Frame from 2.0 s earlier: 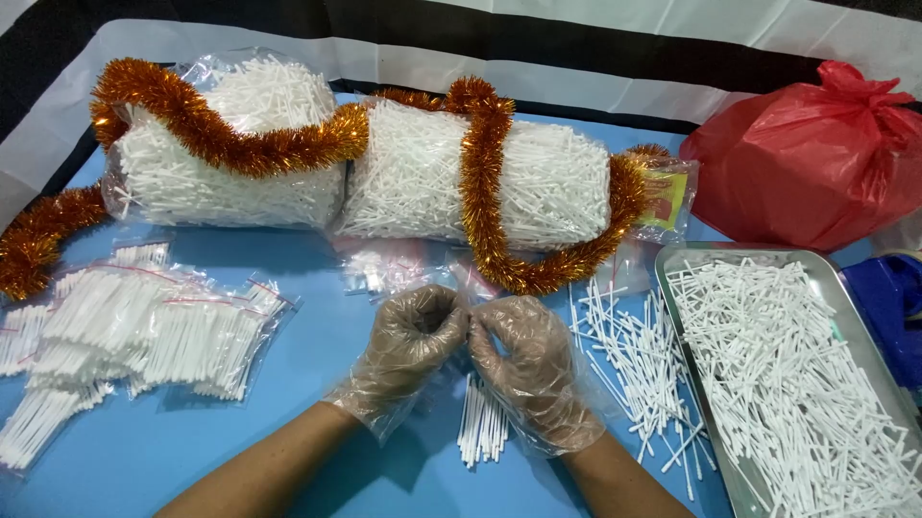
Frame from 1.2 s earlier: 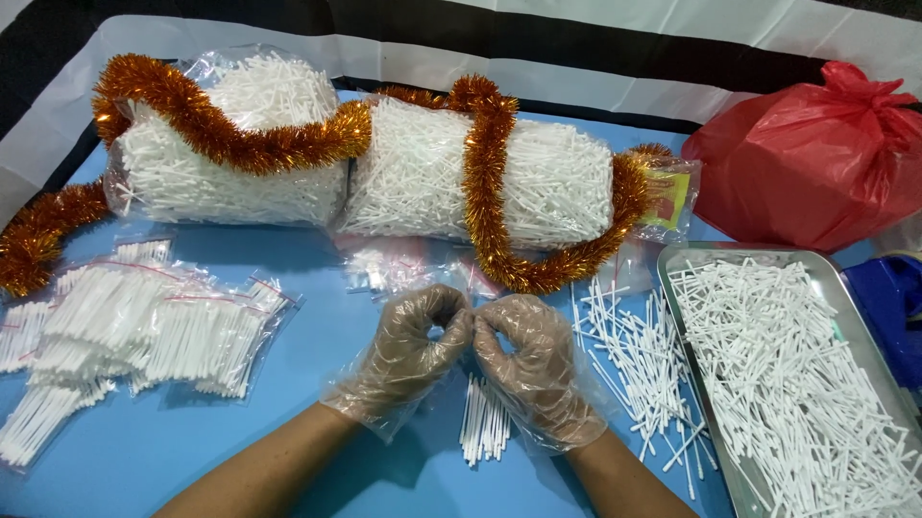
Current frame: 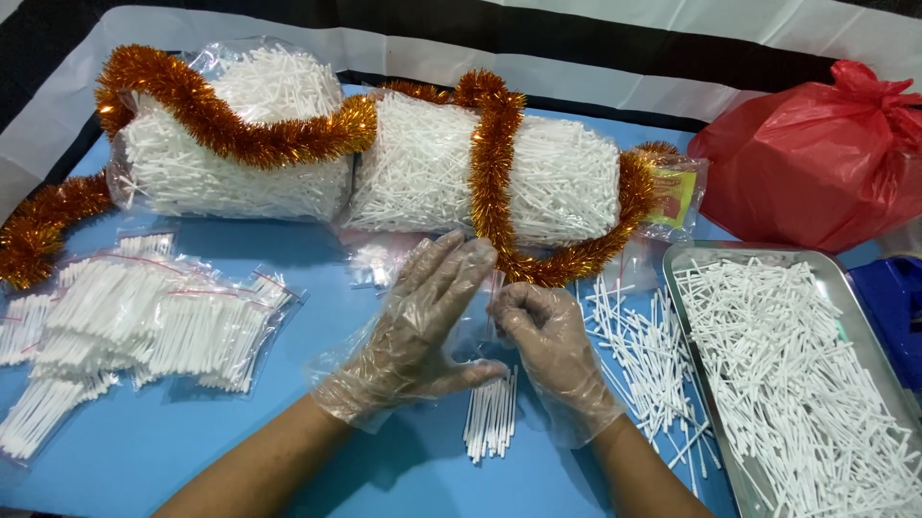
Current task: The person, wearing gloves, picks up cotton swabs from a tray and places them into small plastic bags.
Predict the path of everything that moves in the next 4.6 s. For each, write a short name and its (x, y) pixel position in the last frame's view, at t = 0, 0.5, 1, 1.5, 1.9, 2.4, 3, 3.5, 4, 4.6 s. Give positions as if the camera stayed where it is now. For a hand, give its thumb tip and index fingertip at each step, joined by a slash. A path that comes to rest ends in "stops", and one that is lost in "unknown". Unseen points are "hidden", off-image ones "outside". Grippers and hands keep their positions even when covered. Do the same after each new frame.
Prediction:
small clear zip bag: (483, 314) (479, 315) (480, 313) (480, 311) (480, 313) (474, 315) (480, 315) (479, 330) (468, 324) (451, 319)
left hand: (508, 359)/(498, 254) (505, 360)/(495, 263) (503, 357)/(497, 266) (504, 354)/(496, 261) (505, 355)/(500, 264) (495, 339)/(498, 267) (493, 331)/(500, 292) (491, 345)/(506, 306) (485, 332)/(494, 293) (482, 330)/(477, 293)
right hand: (498, 309)/(492, 327) (493, 307)/(496, 331) (504, 296)/(501, 321) (500, 301)/(502, 328) (491, 315)/(498, 332) (490, 305)/(485, 325) (500, 310)/(490, 328) (491, 312)/(477, 325) (485, 316)/(490, 310) (483, 413)/(489, 420)

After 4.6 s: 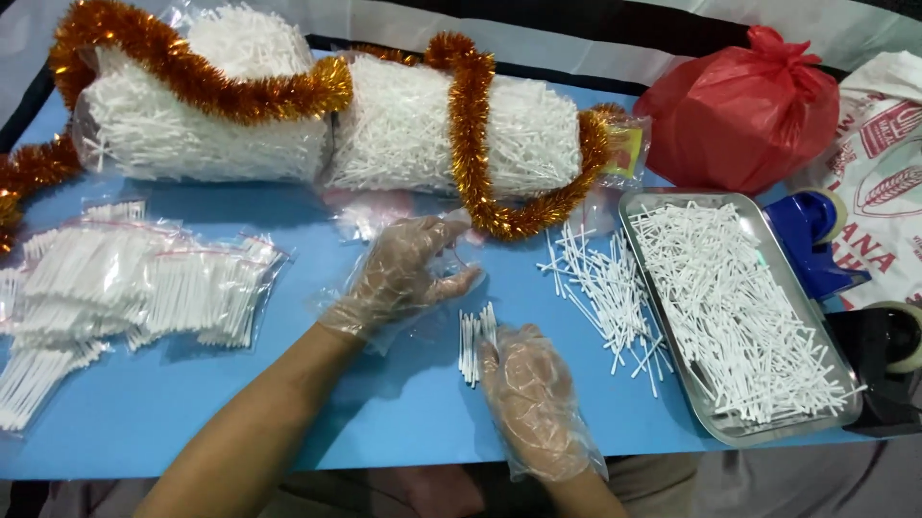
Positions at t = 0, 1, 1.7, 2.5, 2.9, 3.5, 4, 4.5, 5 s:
small clear zip bag: (452, 256) (459, 269) (472, 282) (472, 283) (471, 279) (475, 287) (476, 284) (469, 272) (471, 268)
left hand: (481, 264)/(475, 230) (488, 284)/(476, 232) (500, 301)/(495, 263) (501, 298)/(485, 265) (499, 298)/(487, 258) (497, 304)/(496, 260) (502, 305)/(489, 244) (496, 284)/(476, 238) (497, 282)/(477, 231)
right hand: (481, 346)/(486, 353) (527, 317)/(518, 329) (498, 283)/(508, 319) (519, 278)/(505, 269) (512, 275)/(505, 267) (494, 284)/(502, 307) (497, 273)/(502, 293) (507, 324)/(522, 329) (510, 349)/(512, 346)

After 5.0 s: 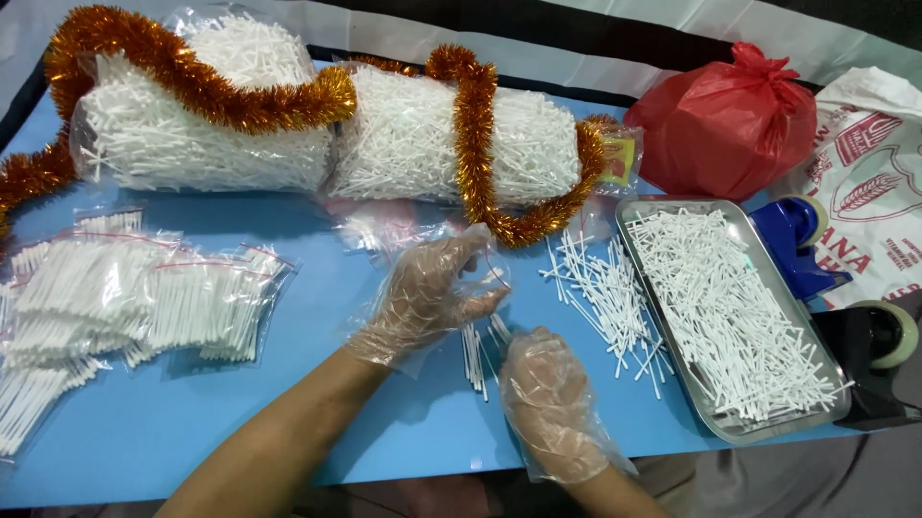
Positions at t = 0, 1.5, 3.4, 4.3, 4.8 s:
small clear zip bag: (483, 270) (495, 291) (478, 273) (485, 288) (483, 284)
small bunch of white cotton swabs: (493, 342) (544, 301) (499, 325) (538, 283) (495, 285)
left hand: (506, 285)/(489, 235) (505, 302)/(513, 250) (499, 289)/(484, 243) (500, 300)/(495, 261) (501, 297)/(492, 256)
right hand: (513, 353)/(514, 350) (572, 304)/(569, 305) (548, 320)/(544, 318) (558, 277)/(551, 298) (509, 266)/(499, 273)

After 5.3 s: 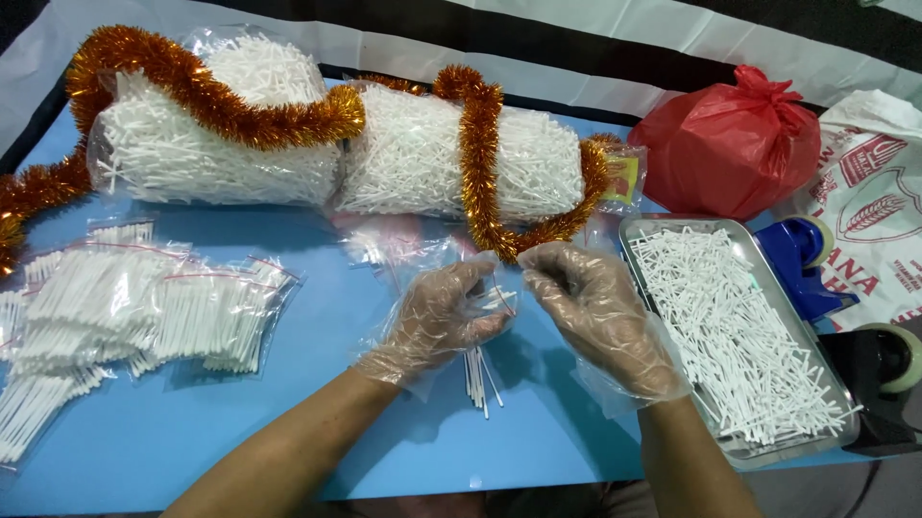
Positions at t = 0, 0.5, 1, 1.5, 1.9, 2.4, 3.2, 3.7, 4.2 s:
small clear zip bag: (490, 295) (484, 282) (480, 282) (479, 288) (488, 306) (482, 294) (489, 294) (486, 288) (477, 277)
small bunch of white cotton swabs: (493, 299) (488, 286) (486, 288) (482, 291) (520, 310) (489, 292) (492, 294) (489, 291) (480, 277)
left hand: (510, 311)/(493, 267) (503, 293)/(488, 255) (501, 294)/(486, 252) (494, 297)/(484, 259) (502, 316)/(508, 270) (509, 308)/(492, 278) (511, 306)/(493, 270) (510, 303)/(489, 263) (492, 277)/(486, 256)
right hand: (527, 271)/(513, 262) (463, 386)/(504, 363) (508, 360)/(498, 359) (532, 329)/(528, 338) (541, 304)/(544, 327) (502, 265)/(505, 278) (512, 272)/(512, 259) (523, 302)/(539, 253) (508, 356)/(506, 352)

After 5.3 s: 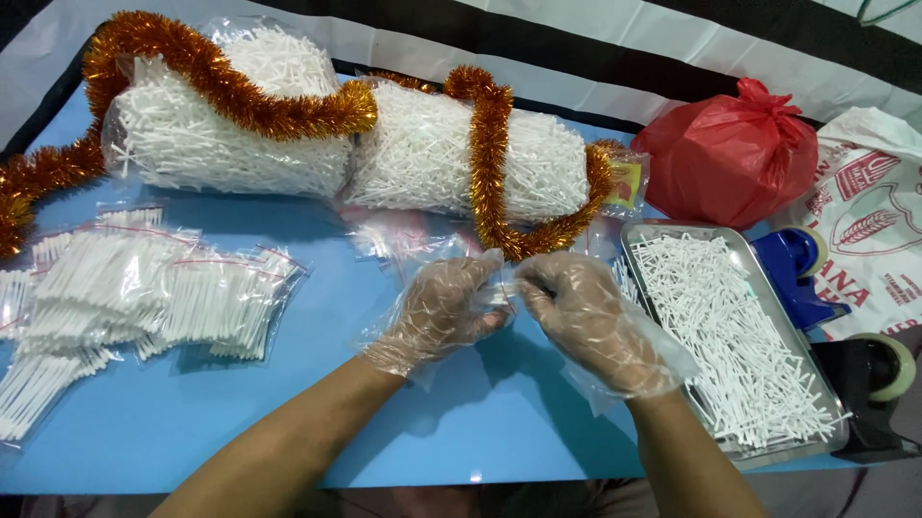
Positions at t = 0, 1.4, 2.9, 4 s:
small clear zip bag: (491, 292) (510, 271) (519, 290) (515, 305)
small bunch of white cotton swabs: (498, 291) (510, 271) (519, 292) (515, 309)
left hand: (510, 300)/(500, 258) (518, 277)/(511, 282) (536, 292)/(535, 301) (537, 300)/(532, 312)
right hand: (521, 280)/(509, 278) (518, 262)/(514, 273) (524, 287)/(526, 259) (517, 301)/(508, 277)

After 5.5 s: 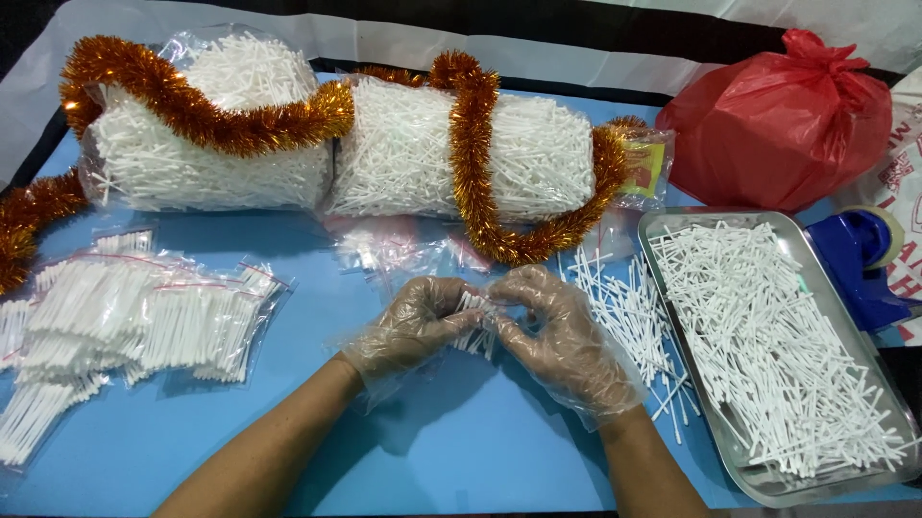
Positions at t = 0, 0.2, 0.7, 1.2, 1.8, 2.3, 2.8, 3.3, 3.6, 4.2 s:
small clear zip bag: (477, 321) (478, 319) (473, 319) (479, 301) (482, 298) (475, 306) (476, 305) (477, 303) (481, 296) (480, 311)
small bunch of white cotton swabs: (477, 324) (478, 323) (473, 322) (479, 304) (482, 299) (474, 309) (475, 308) (477, 306) (481, 297) (480, 314)
left hand: (489, 309)/(495, 309) (490, 312)/(493, 314) (504, 307)/(510, 308) (491, 300)/(498, 287) (505, 313)/(505, 287) (498, 305)/(497, 281) (477, 297)/(483, 287) (493, 311)/(495, 294) (491, 315)/(495, 297) (495, 308)/(497, 309)
right hand: (489, 314)/(479, 297) (485, 312)/(480, 292) (487, 315)/(484, 297) (483, 315)/(489, 297) (472, 304)/(470, 314) (473, 305)/(482, 319) (481, 302)/(489, 320) (473, 315)/(479, 340) (479, 305)/(483, 320) (500, 304)/(506, 271)

